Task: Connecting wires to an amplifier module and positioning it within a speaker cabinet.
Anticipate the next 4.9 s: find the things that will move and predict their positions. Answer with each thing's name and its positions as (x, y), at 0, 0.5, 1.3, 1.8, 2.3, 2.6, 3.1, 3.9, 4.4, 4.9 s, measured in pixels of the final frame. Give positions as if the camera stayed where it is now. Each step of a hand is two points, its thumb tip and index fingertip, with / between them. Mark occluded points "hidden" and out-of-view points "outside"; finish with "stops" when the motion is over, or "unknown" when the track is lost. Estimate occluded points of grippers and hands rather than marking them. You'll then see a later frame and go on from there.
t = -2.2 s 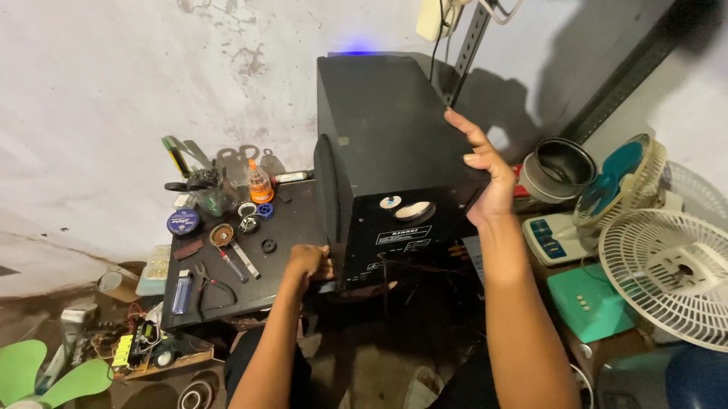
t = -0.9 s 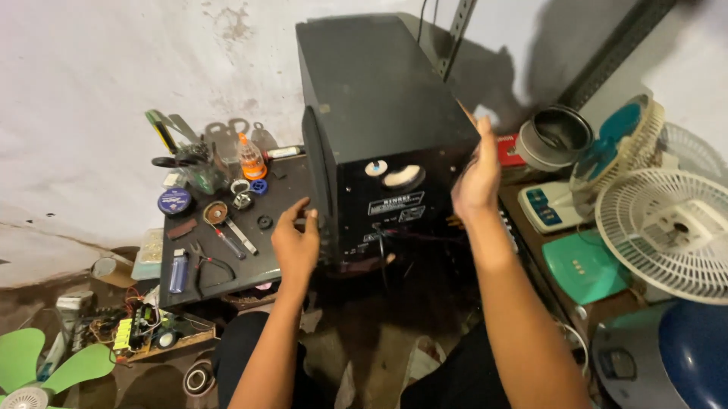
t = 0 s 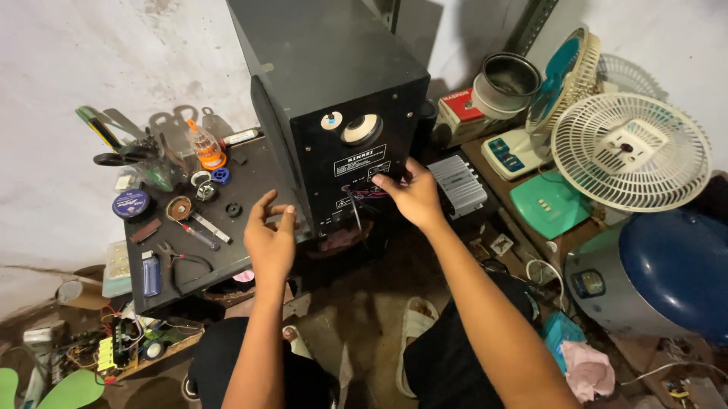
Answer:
black speaker cabinet: (339, 105) (337, 107) (336, 123) (339, 126) (340, 127) stops
left hand: (289, 210)/(274, 195) (300, 194)/(292, 194) (296, 187)/(279, 187) stops
right hand: (375, 176)/(387, 162) (373, 175)/(388, 174) stops

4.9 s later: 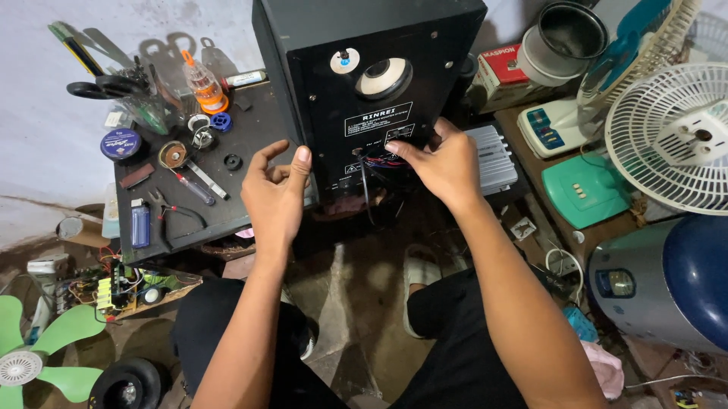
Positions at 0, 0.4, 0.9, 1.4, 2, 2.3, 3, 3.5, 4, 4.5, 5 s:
left hand: (305, 148)/(285, 147) (306, 147)/(285, 147) (307, 147)/(286, 146) (306, 147)/(285, 145) (331, 167)/(286, 147) stops
right hand: (390, 143)/(418, 139) (390, 143)/(418, 140) (389, 144)/(416, 139) (390, 143)/(415, 138) (511, 107)/(511, 104) (518, 133)/(525, 133) (498, 132)/(506, 143) (498, 134)/(505, 142) (505, 144)/(514, 149) stops

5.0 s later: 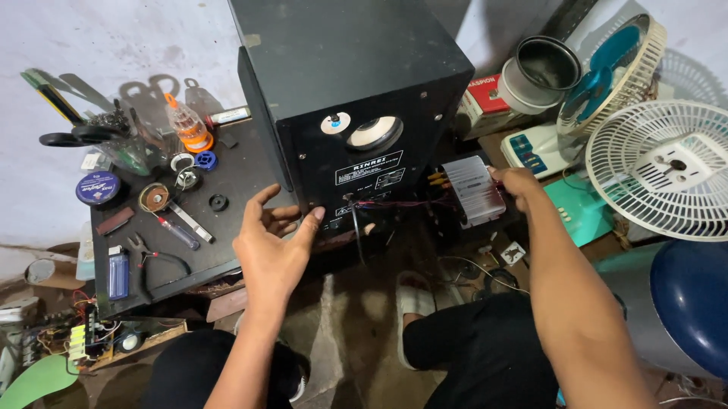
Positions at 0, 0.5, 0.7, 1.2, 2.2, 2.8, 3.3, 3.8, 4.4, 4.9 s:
right hand: (490, 172)/(497, 175) (486, 169)/(494, 173) (486, 170)/(496, 174) (495, 180)/(498, 179) (497, 180)/(500, 177) (499, 190)/(499, 184) (498, 191)/(498, 183) (499, 192)/(500, 188) stops

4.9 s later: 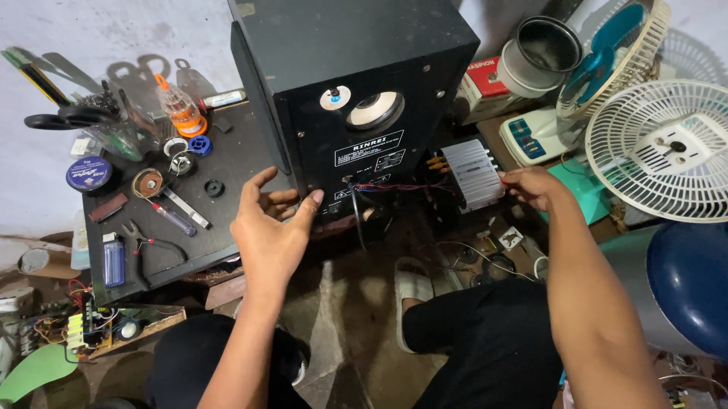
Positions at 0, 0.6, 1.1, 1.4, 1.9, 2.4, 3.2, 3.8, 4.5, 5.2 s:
right hand: (497, 176)/(498, 178) (499, 176)/(499, 177) (498, 176)/(499, 176) (498, 177)/(498, 176) (503, 156)/(504, 167) (472, 143)/(492, 151) (486, 149)/(486, 145) stops

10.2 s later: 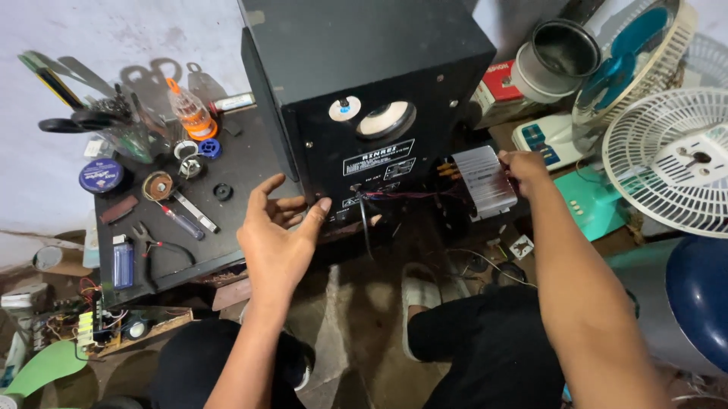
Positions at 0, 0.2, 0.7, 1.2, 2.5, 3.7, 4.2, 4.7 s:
black speaker cabinet: (364, 105) (365, 102) (363, 105) (364, 106) (365, 106) (360, 63) stops
left hand: (329, 204)/(281, 180) (328, 203)/(280, 180) (329, 204)/(281, 182) (329, 205)/(281, 181) (328, 203)/(281, 181) (296, 219)/(268, 183) (110, 177)/(77, 157) (43, 113)/(31, 102)
right hand: (499, 153)/(501, 155) (498, 152)/(501, 156) (494, 153)/(498, 159) (495, 153)/(499, 158) (499, 156)/(499, 154) (503, 150)/(523, 162) (547, 142)/(542, 136) unknown

